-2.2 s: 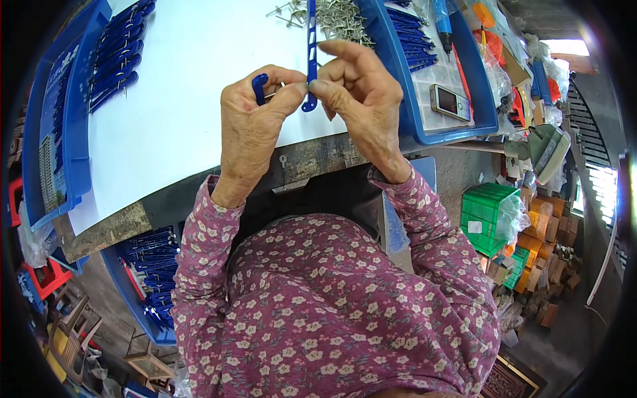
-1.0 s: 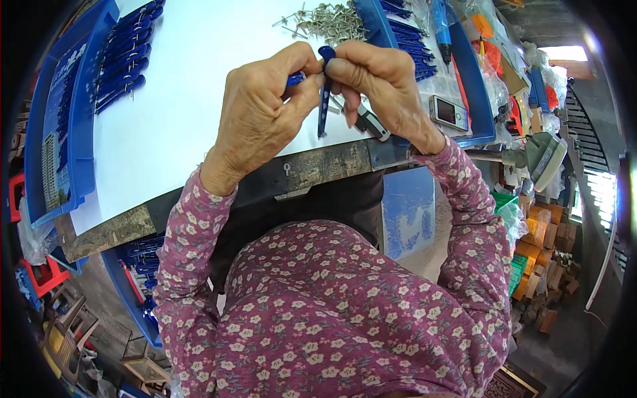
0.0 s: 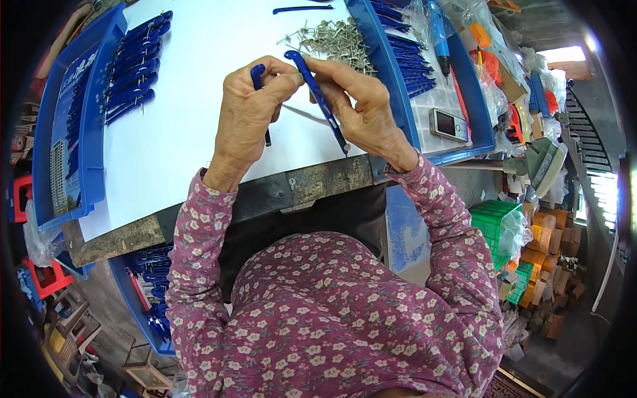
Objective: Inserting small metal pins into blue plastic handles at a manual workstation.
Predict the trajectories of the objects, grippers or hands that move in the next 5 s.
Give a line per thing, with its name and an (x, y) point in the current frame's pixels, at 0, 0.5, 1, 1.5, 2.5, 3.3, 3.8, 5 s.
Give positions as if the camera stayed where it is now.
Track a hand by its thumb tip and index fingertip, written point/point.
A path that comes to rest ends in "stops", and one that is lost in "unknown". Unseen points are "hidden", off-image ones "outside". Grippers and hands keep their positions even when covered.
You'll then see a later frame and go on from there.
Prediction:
blue plastic handle pair joined by a metal pin: (311, 85) (325, 88) (310, 84) (291, 79) (266, 74) (256, 86) (263, 93) (275, 117)
left hand: (296, 78)/(299, 85) (307, 80)/(305, 90) (313, 96)/(314, 94) (298, 86)/(296, 87) (263, 88)/(258, 92) (250, 86)/(248, 89) (256, 96)/(256, 93) (260, 106)/(275, 93)
right hand: (326, 83)/(307, 61) (323, 95)/(313, 78) (321, 70)/(321, 102) (307, 62)/(294, 79) (298, 30)/(251, 50) (279, 83)/(259, 108) (283, 82)/(264, 71) (287, 104)/(284, 115)

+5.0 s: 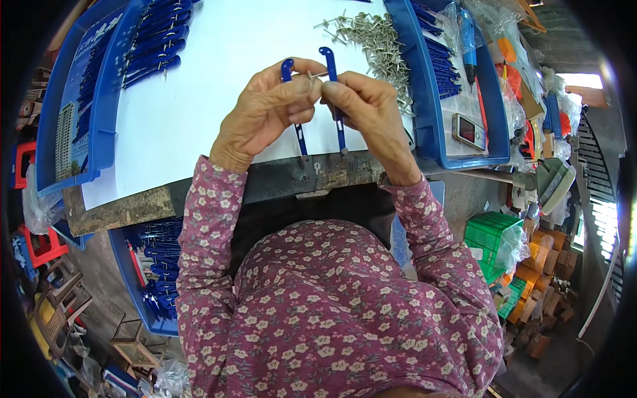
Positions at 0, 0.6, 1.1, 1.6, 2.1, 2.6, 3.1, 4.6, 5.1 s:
blue plastic handle pair joined by a metal pin: (315, 98) (325, 109) (333, 118) (347, 108) (377, 100) (307, 117) (281, 157) (259, 184) (224, 191)
left hand: (303, 83)/(318, 73) (337, 104)/(346, 86) (325, 110)/(347, 84) (267, 51)/(326, 62) (327, 100)/(340, 85) (284, 135)/(284, 110) (269, 186)/(261, 176) (229, 199)/(229, 192) (196, 206)/(196, 201)
right hand: (329, 86)/(322, 97) (350, 98)/(336, 111) (356, 92)/(336, 94) (346, 113)/(343, 114) (377, 85)/(354, 84) (336, 92)/(317, 82) (301, 166)/(292, 138) (299, 197)/(282, 155) (264, 198)/(242, 161)

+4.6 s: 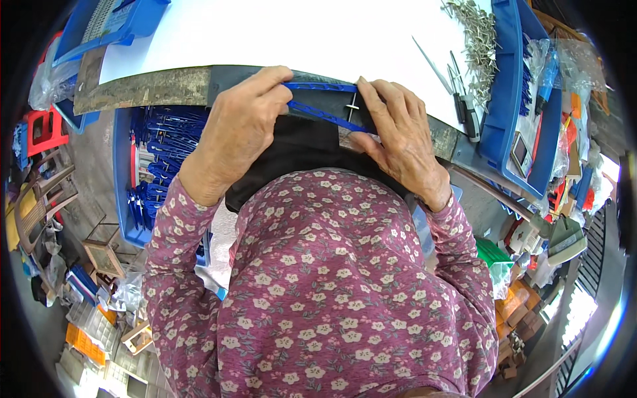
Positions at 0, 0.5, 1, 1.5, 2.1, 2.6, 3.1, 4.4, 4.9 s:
blue plastic handle pair joined by a metal pin: (323, 101) (279, 94) (300, 96) (324, 101) (254, 93) (200, 98) (252, 90) (227, 91) (311, 97)
left hand: (282, 105)/(286, 96) (236, 101)/(240, 94) (258, 106)/(261, 94) (278, 103)/(281, 100) (207, 103)/(212, 94) (162, 113)/(164, 106) (206, 97)/(210, 87) (184, 104)/(189, 94) (268, 100)/(271, 96)
right hand: (358, 134)/(364, 82) (318, 120)/(316, 69) (336, 131)/(332, 76) (358, 133)/(362, 83) (296, 116)/(291, 76) (237, 108)/(228, 79) (287, 114)/(291, 80) (267, 100)/(270, 85) (353, 118)/(351, 92)

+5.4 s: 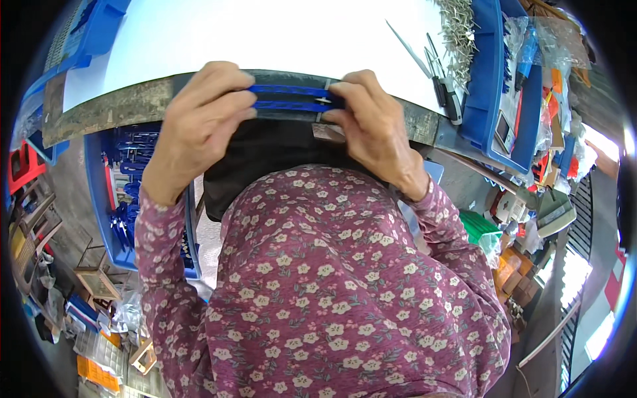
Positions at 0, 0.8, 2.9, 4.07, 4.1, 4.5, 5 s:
blue plastic handle pair joined by a metal pin: (291, 98) (174, 91) (250, 83) (367, 14) (367, 14) (366, 18) (365, 10)
left hand: (243, 108)/(250, 96) (137, 106)/(146, 81) (246, 132)/(242, 117) (369, 55)/(360, 41) (370, 55)/(361, 40) (368, 50)/(361, 41) (366, 47)/(359, 37)
right hand: (331, 113)/(335, 89) (214, 97)/(217, 82) (285, 52)/(276, 34) outside/(370, 5) outside/(374, 8) outside outside

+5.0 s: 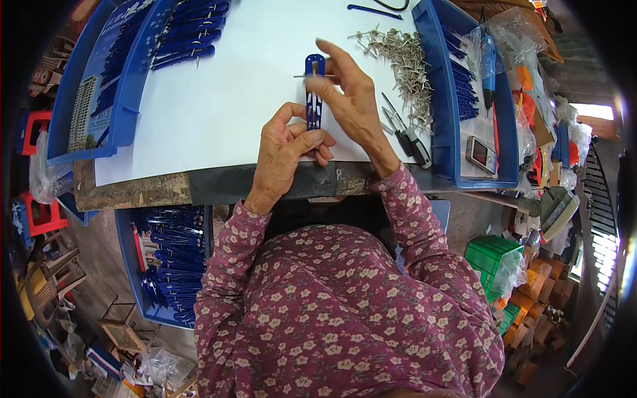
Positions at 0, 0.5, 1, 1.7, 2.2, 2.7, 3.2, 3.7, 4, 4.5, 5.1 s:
blue plastic handle pair joined by a metal pin: (314, 99) (313, 99) (311, 96) (310, 98) (312, 96) (321, 86) (327, 81) (335, 87) (339, 79) (329, 98) (321, 107)
left hand: (322, 131)/(317, 121) (320, 129)/(314, 122) (320, 128)/(314, 119) (320, 129)/(314, 121) (316, 124)/(314, 118) (318, 114)/(317, 111) (302, 109)/(302, 107) (307, 115)/(310, 120) (318, 113)/(319, 115) (317, 120)/(322, 121) (311, 129)/(316, 129)
right hand: (310, 75)/(318, 47) (308, 75)/(315, 47) (306, 76)/(313, 52) (303, 73)/(307, 64) (315, 77)/(310, 76) (324, 76)/(320, 56) (335, 87)/(337, 64) (374, 78)/(364, 67) (341, 101)/(336, 80) (345, 85)/(333, 86) (327, 83)/(326, 93)

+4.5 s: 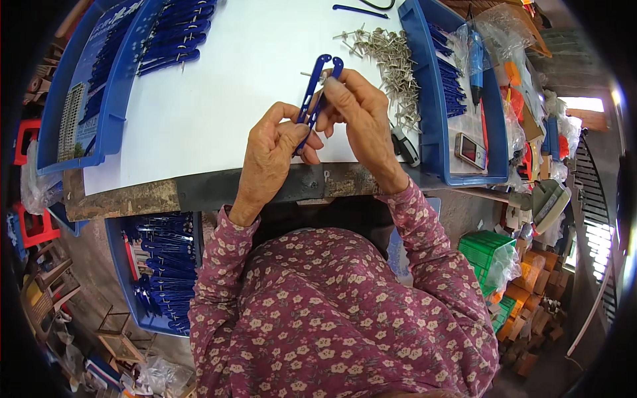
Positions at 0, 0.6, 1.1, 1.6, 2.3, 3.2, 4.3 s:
blue plastic handle pair joined by a metal pin: (316, 99) (308, 108) (294, 109) (286, 111) (277, 116) (265, 130) (195, 91)
left hand: (304, 122)/(309, 122) (298, 131)/(303, 131) (285, 132)/(289, 133) (276, 134)/(282, 134) (269, 139)/(276, 138) unknown
right hand: (331, 85)/(320, 87) (313, 84)/(312, 94) (295, 86)/(301, 95) (288, 85)/(294, 97) (284, 93)/(285, 103) (272, 108)/(278, 117) (272, 121)/(265, 127)

